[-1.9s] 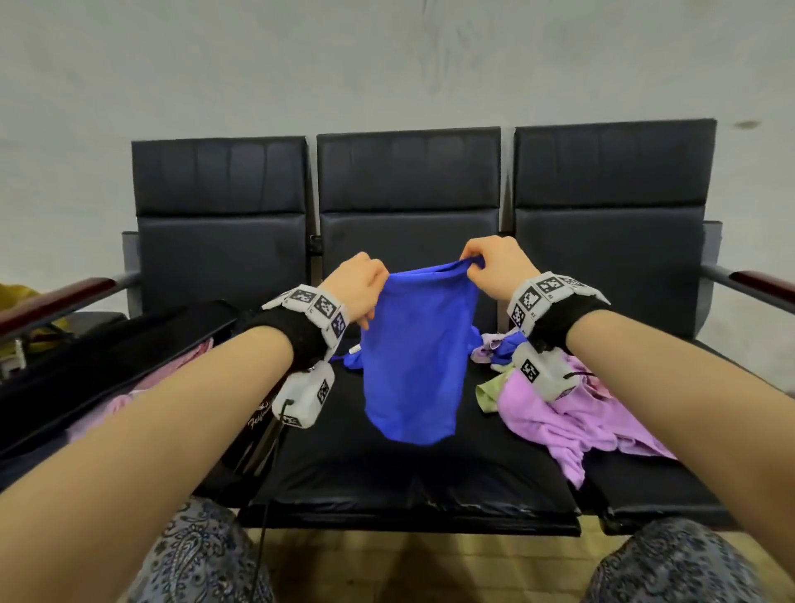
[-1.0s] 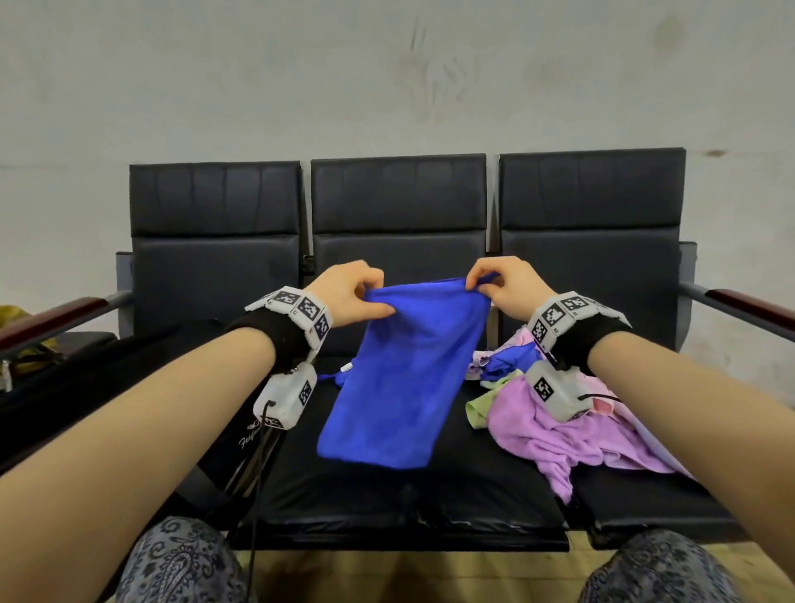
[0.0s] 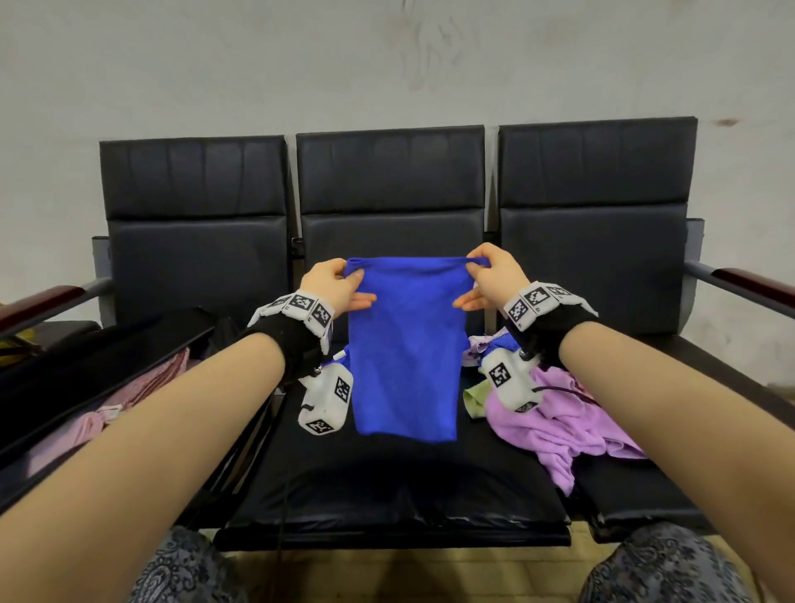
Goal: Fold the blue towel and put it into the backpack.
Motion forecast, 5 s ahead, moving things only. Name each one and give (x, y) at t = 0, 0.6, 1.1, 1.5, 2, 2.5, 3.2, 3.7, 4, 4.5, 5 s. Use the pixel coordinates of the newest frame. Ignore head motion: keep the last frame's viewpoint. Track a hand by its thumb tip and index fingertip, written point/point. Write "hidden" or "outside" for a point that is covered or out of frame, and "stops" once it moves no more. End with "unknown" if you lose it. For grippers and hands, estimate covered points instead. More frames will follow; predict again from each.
blue towel: (407, 346) (398, 359) (398, 480) (394, 472) (387, 444) (388, 447) (386, 436) (386, 457) (388, 476) (391, 477) (394, 474)
left hand: (360, 272)/(364, 276) (367, 338)/(355, 343) (343, 486)/(342, 478) (347, 452)/(340, 451) (347, 414)/(346, 420) (349, 409)/(344, 417) (357, 448)/(346, 424) (351, 460)/(363, 465) (350, 494)/(357, 484) (364, 511)/(393, 470) (374, 518)/(371, 465)
right hand: (473, 265)/(468, 263) (464, 335)/(459, 334) (458, 458)/(453, 458) (439, 441)/(437, 442) (423, 416)/(421, 415) (423, 412)/(426, 418) (404, 462)/(400, 458) (430, 477)/(411, 469) (439, 478)/(423, 474) (441, 518)/(405, 480) (439, 493)/(427, 469)

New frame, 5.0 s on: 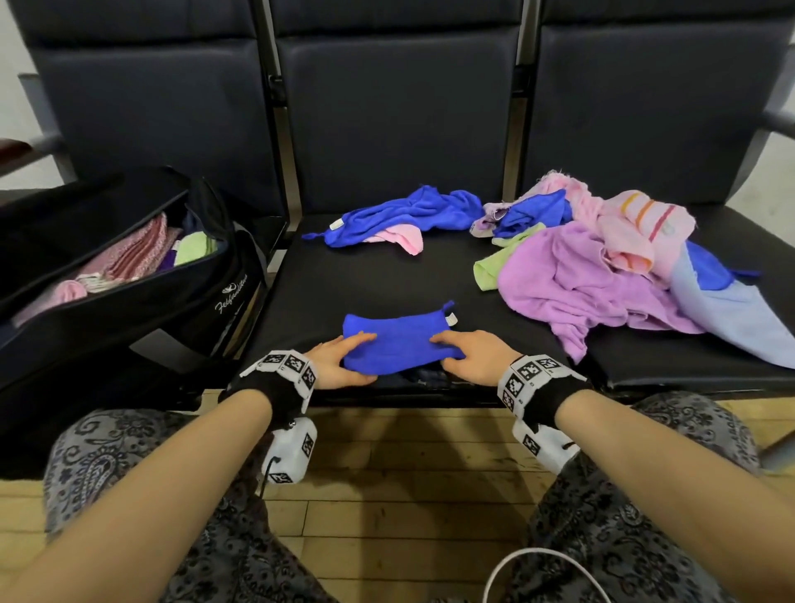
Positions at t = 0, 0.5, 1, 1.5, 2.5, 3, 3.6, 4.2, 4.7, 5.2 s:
blue towel: (397, 342) (401, 339) (402, 326) (400, 334) (386, 337) (387, 334) (351, 263) (184, 240) (133, 227) (179, 255)
left hand: (378, 381)/(373, 334) (366, 367)/(370, 343) (349, 327)/(347, 349) (353, 332)/(344, 348) (362, 341)/(329, 324) (379, 317)/(350, 334) (332, 265)/(318, 259) (132, 271)/(124, 276) (90, 258)/(69, 258) (150, 276)/(150, 270)
right hand: (444, 359)/(432, 337) (445, 348)/(442, 345) (445, 327)/(456, 348) (444, 320)/(463, 333) (394, 333)/(391, 326) (387, 356)/(395, 327) (373, 250)/(356, 273) (190, 194)/(202, 189) (145, 177)/(147, 174) (163, 199)/(161, 204)

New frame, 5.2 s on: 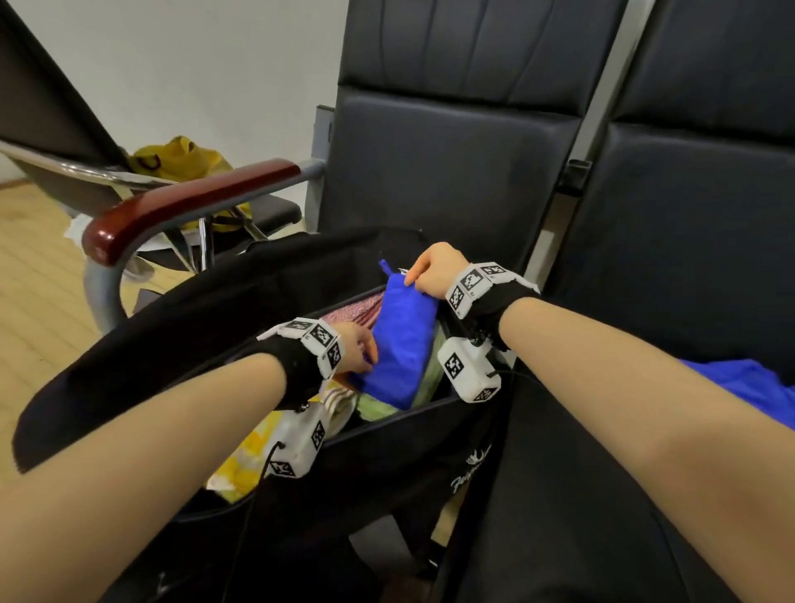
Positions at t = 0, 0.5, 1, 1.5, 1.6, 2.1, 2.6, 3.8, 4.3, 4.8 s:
blue towel: (400, 342) (400, 350) (400, 352) (411, 369) stops
blue towel: (749, 385) (749, 385) (749, 385) (749, 385) (749, 385) (749, 385) (705, 395) outside outside outside
left hand: (369, 368)/(373, 362) (364, 362)/(376, 356) (379, 332)/(380, 332) (526, 259)/(539, 300) (582, 285)/(599, 327) (706, 398)/(729, 421) (590, 394)/(566, 359) outside outside (764, 261)/(794, 163)
right hand: (418, 280)/(410, 282) (413, 293)/(409, 297) (417, 296)/(417, 294) (652, 311)/(631, 304) (734, 341)/(702, 330) outside (748, 427)/(728, 395) outside outside outside

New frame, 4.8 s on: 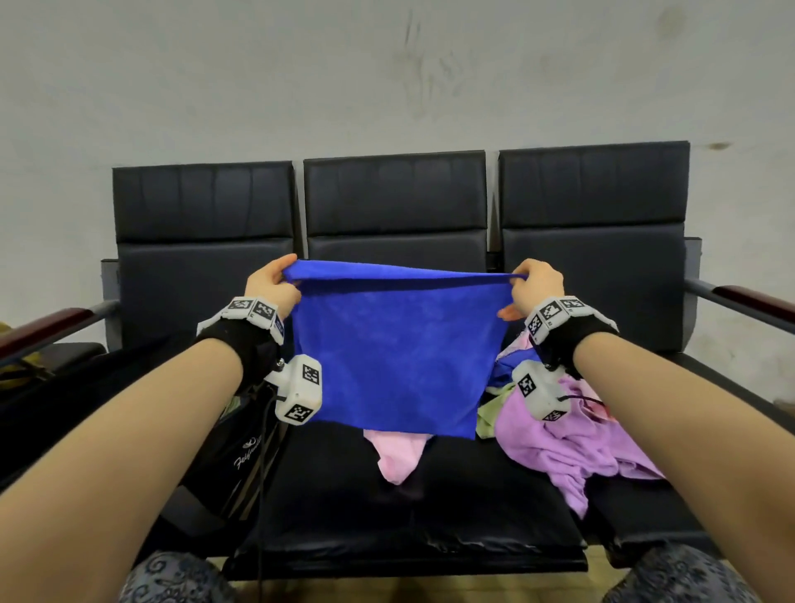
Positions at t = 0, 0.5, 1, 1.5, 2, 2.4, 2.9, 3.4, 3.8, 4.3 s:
blue towel: (395, 348) (412, 366) (418, 538) (435, 509) (437, 511) (421, 515) (421, 474) (415, 491) (415, 500) (416, 492)
left hand: (291, 295)/(294, 260) (300, 302)/(302, 311) (313, 497)/(306, 500) (352, 452)/(349, 457) (378, 487)/(369, 481) (390, 447)/(386, 448) (349, 438)/(335, 450) (336, 472)/(330, 466) (324, 488)/(311, 494) (323, 466)/(314, 477)
right hand: (518, 288)/(512, 284) (511, 300)/(521, 315) (505, 502)/(518, 509) (496, 472)/(497, 470) (471, 472)/(476, 471) (453, 463)/(458, 465) (500, 408)/(505, 412) (501, 448)/(506, 445) (519, 470)/(514, 463) (506, 448)/(505, 443)

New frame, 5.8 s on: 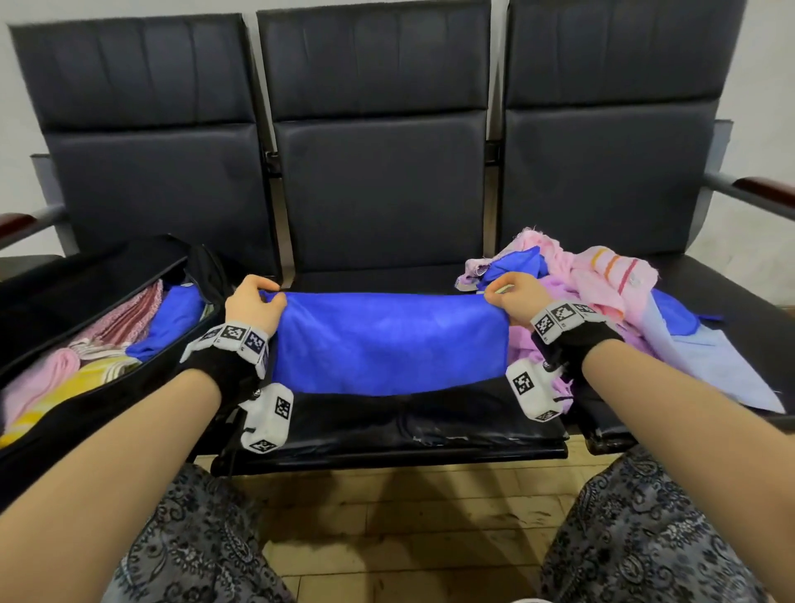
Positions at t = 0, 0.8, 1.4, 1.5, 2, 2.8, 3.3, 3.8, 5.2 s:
blue towel: (390, 342) (382, 366) (376, 367) (376, 367) (377, 367) (389, 371) (408, 355) (400, 328) (392, 384)
left hand: (279, 293)/(274, 287) (349, 342)/(330, 336) (390, 376)/(383, 369) (390, 377)/(384, 371) (394, 382)/(393, 371) (378, 385)/(394, 356) (346, 315)/(340, 302) (357, 301)/(348, 313) (346, 366)/(339, 392)
right hand: (490, 297)/(487, 298) (411, 359)/(422, 353) (401, 380)/(402, 381) (404, 379)/(404, 378) (420, 355)/(408, 380) (406, 395)/(397, 389) (444, 322)/(429, 319) (444, 274)/(444, 278) (436, 363)/(446, 375)

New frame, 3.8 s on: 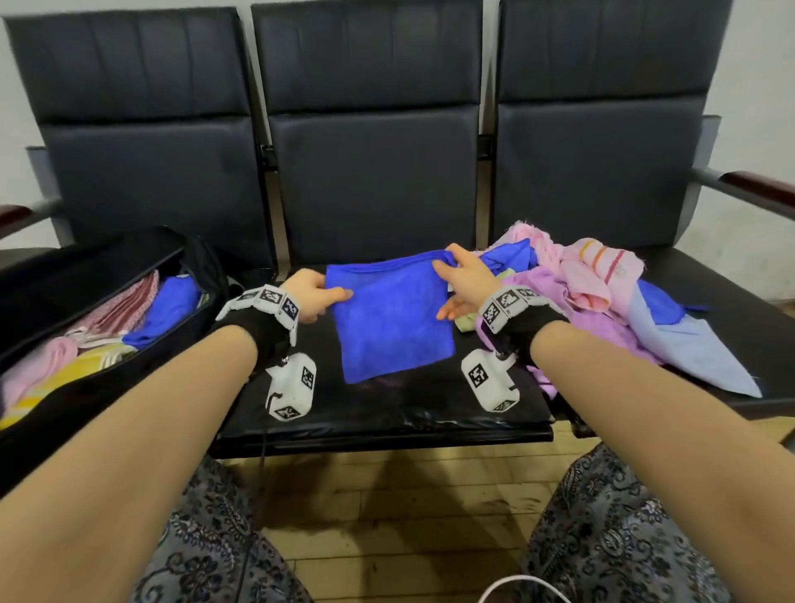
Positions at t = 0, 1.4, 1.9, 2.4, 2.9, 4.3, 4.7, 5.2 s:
blue towel: (391, 315) (384, 370) (376, 373) (376, 377) (379, 376) (205, 281) (96, 316) (64, 366)
left hand: (349, 288)/(341, 300) (339, 354)/(332, 378) (346, 364)/(337, 384) (347, 368)/(338, 377) (361, 366)/(340, 375) outside (13, 306)/(28, 334) (14, 396)/(26, 386)
right hand: (434, 262)/(434, 266) (427, 350)/(436, 362) (410, 348)/(419, 338) (400, 367)/(400, 372) (391, 376)/(393, 374) (218, 250)/(214, 241) (116, 295)/(123, 288) (95, 341)/(110, 337)

